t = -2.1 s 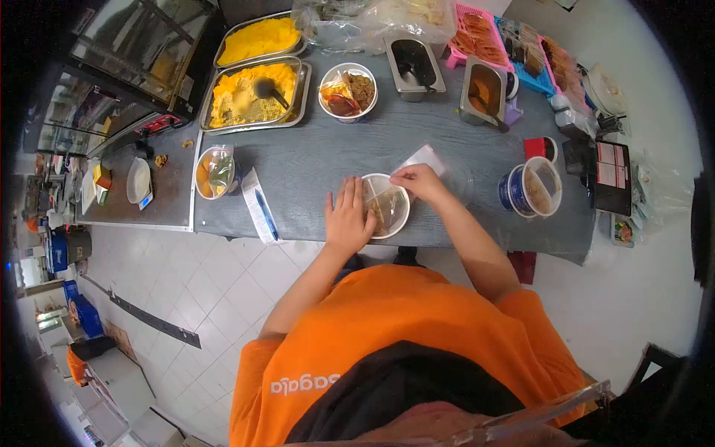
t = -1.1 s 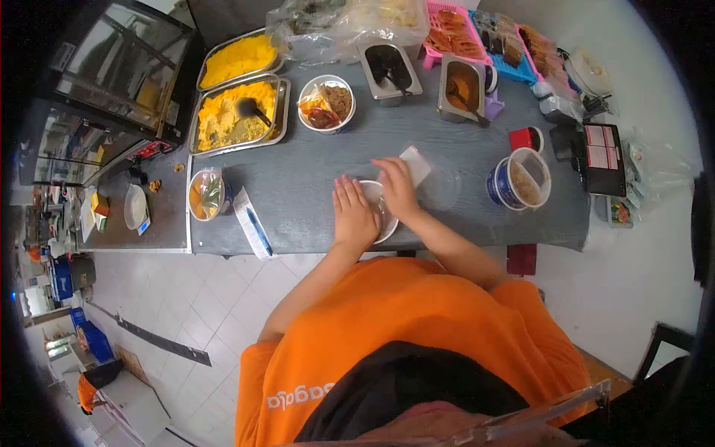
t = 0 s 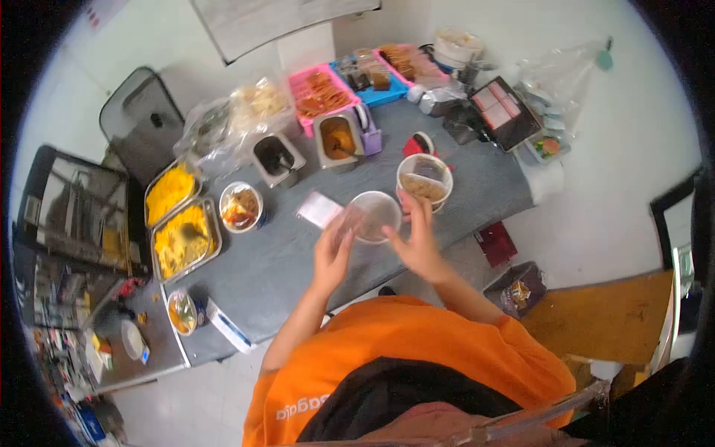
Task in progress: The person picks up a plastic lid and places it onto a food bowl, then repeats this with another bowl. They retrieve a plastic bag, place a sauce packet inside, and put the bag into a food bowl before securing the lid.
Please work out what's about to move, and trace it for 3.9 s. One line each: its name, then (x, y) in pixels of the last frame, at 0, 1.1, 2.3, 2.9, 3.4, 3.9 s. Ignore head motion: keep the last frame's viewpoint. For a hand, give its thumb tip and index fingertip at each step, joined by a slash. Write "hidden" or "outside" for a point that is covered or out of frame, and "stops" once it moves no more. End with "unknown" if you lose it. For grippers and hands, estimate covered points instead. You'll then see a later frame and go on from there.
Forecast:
blue paper bowl with meat and red sauce: (242, 208) (242, 208) (250, 222) (269, 273) stops
divided insert tray with meat and red sauce: (240, 207) (240, 207) (249, 221) (266, 272) (273, 261) (263, 270)
clear round plastic lid: (391, 223) (369, 247) (324, 268) (316, 287) stops
left hand: (348, 235)/(345, 209) (348, 274)/(346, 256) (255, 240)/(256, 244) (275, 293)/(277, 299) (274, 295)/(272, 300) (257, 297)/(253, 293)
right hand: (396, 218)/(401, 199) (359, 268)/(354, 265) (356, 262)/(360, 266) (270, 248)/(272, 242) (279, 238)/(282, 240) (270, 247)/(273, 244)

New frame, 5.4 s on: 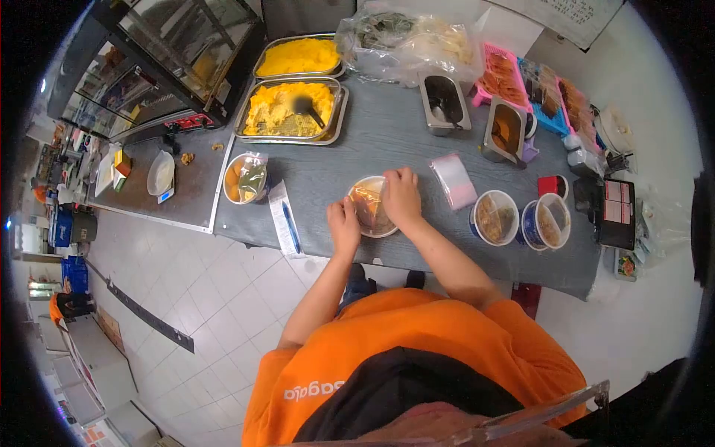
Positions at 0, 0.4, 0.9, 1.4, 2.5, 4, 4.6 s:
blue paper bowl with meat and red sauce: (374, 207) (377, 209) (378, 210) (379, 204) (510, 215) stops
divided insert tray with meat and red sauce: (374, 206) (377, 208) (378, 208) (379, 202) (512, 215) hidden hidden
clear round plastic lid: (374, 205) (377, 206) (378, 206) (380, 200) (518, 215) hidden hidden
left hand: (347, 201)/(347, 205) (347, 201)/(352, 205) (350, 191)/(352, 202) (363, 202)/(355, 184) (498, 188)/(499, 193) (526, 255)/(553, 231) outside
right hand: (388, 182)/(389, 177) (399, 183)/(396, 192) (366, 177)/(390, 185) (375, 214)/(403, 185) (515, 236)/(538, 221) (382, 401)/(375, 398) (339, 435)/(339, 434)

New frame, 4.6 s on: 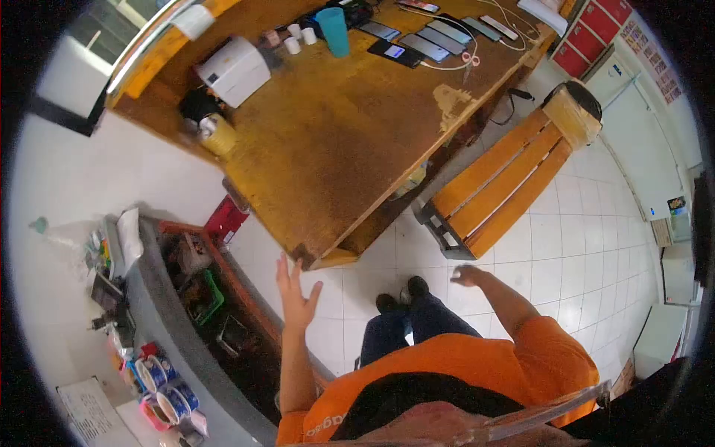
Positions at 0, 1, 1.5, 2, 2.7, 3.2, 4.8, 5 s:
plastic bag of lids: hidden hidden hidden hidden hidden hidden (118, 308) (100, 313)
left hand: (313, 283)/(293, 263) (316, 251)/(303, 255) (316, 250)/(302, 254) (314, 249)/(303, 255) (272, 345)/(260, 347) (197, 378)/(196, 382) (140, 332)/(143, 327) (117, 324)/(115, 321)
right hand: (449, 284)/(454, 274) (362, 219)/(358, 204) (358, 195)/(354, 190) (348, 212)/(344, 198) (342, 259)/(342, 241) (258, 289)/(252, 280) (104, 306)/(100, 300) (91, 302)/(84, 300)

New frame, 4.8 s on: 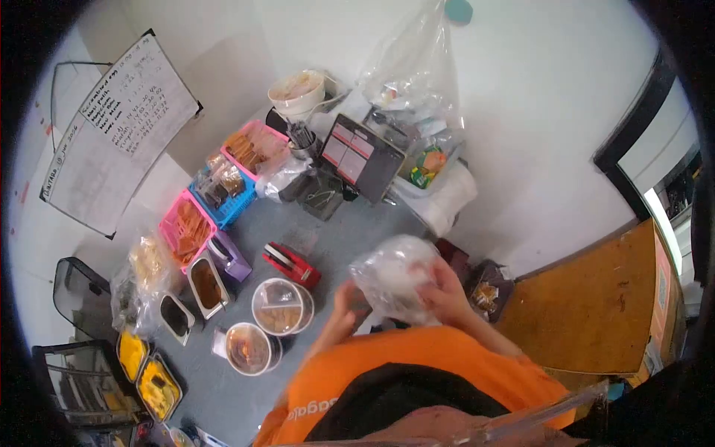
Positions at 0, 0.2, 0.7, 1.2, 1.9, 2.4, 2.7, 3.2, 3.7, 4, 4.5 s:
plastic bag of lids: (397, 279) (381, 241) (359, 240) (353, 247) (358, 222) (363, 226) (372, 224) (369, 250) (441, 259) (454, 282) hidden
clear round plastic lid: hidden hidden hidden hidden hidden hidden hidden (423, 157) (501, 298) (459, 311) (447, 280)
left hand: (360, 305)/(358, 290) (366, 273)/(362, 256) (355, 273)/(341, 260) (377, 264)/(348, 242) (362, 250)/(355, 238) (351, 259)/(343, 249) (379, 256)/(340, 238) (344, 273)/(346, 269) (458, 274)/(461, 269) (440, 295)/(440, 292) (427, 286)/(422, 282)
right hand: (418, 289)/(421, 270) (412, 241)/(413, 222) (366, 260)/(357, 251) (342, 271)/(329, 261) (385, 234)/(372, 239) (386, 231)/(378, 231) (384, 230)/(378, 226) (461, 131)/(452, 133) (473, 284)/(460, 277) (446, 286)/(439, 280) (442, 249)/(445, 258)

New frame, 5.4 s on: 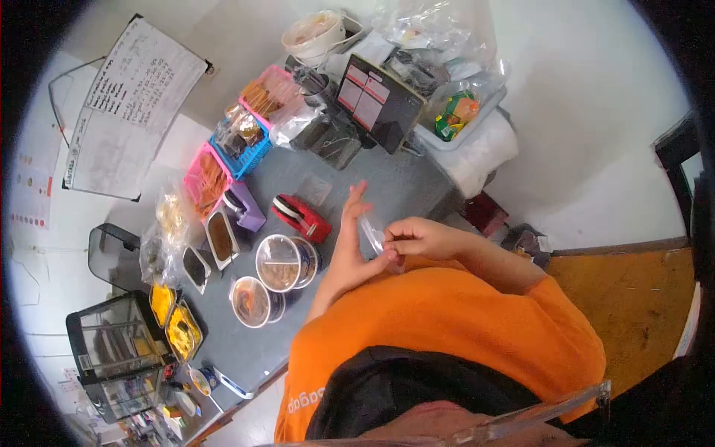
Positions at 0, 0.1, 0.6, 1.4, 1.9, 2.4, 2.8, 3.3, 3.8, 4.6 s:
clear round plastic lid: (374, 237) (378, 235) (394, 223) (474, 180) (415, 150) (271, 272) (239, 386) (237, 372) (237, 362) hidden
blue paper bowl with nuggets and egg: (202, 381) (202, 381) (202, 381) (202, 381) (202, 381) (202, 381) (202, 381) (199, 383) (199, 373) (232, 369)
green sauce packet: hidden hidden hidden hidden hidden hidden (191, 394) (198, 381) (196, 379) (205, 392)
left hand: (395, 252)/(369, 202) (389, 249)/(368, 199) (371, 243)/(369, 205) (388, 75)/(384, 74) (411, 195)/(402, 173) (314, 302)/(296, 299) (229, 388)/(229, 388) (206, 390)/(213, 388) (206, 382)/(211, 382) (244, 387)/(237, 378)
right hand: (388, 253)/(391, 257) (384, 249)/(388, 256) (402, 238)/(405, 248) (513, 175)/(504, 173) (417, 183)/(412, 180) (303, 301)/(304, 295) (251, 381)/(246, 378) (244, 372)/(241, 370) (236, 355)/(232, 351) (236, 349)/(237, 346)

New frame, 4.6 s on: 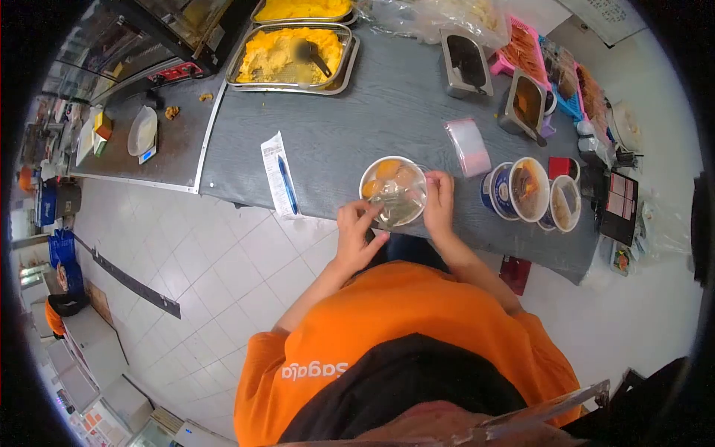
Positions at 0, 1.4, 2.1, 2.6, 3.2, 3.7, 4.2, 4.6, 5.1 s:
clear round plastic lid: hidden (395, 188) (397, 187) (395, 185) (397, 186) (399, 185) (396, 187) (400, 186) (396, 203)
green sauce packet: (395, 203) (391, 192) (399, 182) hidden hidden hidden hidden (425, 176) (430, 198)
left hand: (385, 231)/(377, 206) (363, 189)/(364, 183) (369, 190)/(370, 162) (402, 185)/(382, 158) (417, 190)/(406, 157) (422, 196)/(414, 160) (414, 186)/(411, 159) (400, 210)/(409, 170) (399, 196)/(381, 174)
right hand: (429, 181)/(429, 177) (426, 173)/(417, 173) (419, 165)/(416, 173) (423, 171)/(417, 170) (422, 180)/(423, 168) (426, 188)/(418, 177) (419, 209)/(418, 181) (413, 224)/(424, 180) (420, 205)/(417, 188)

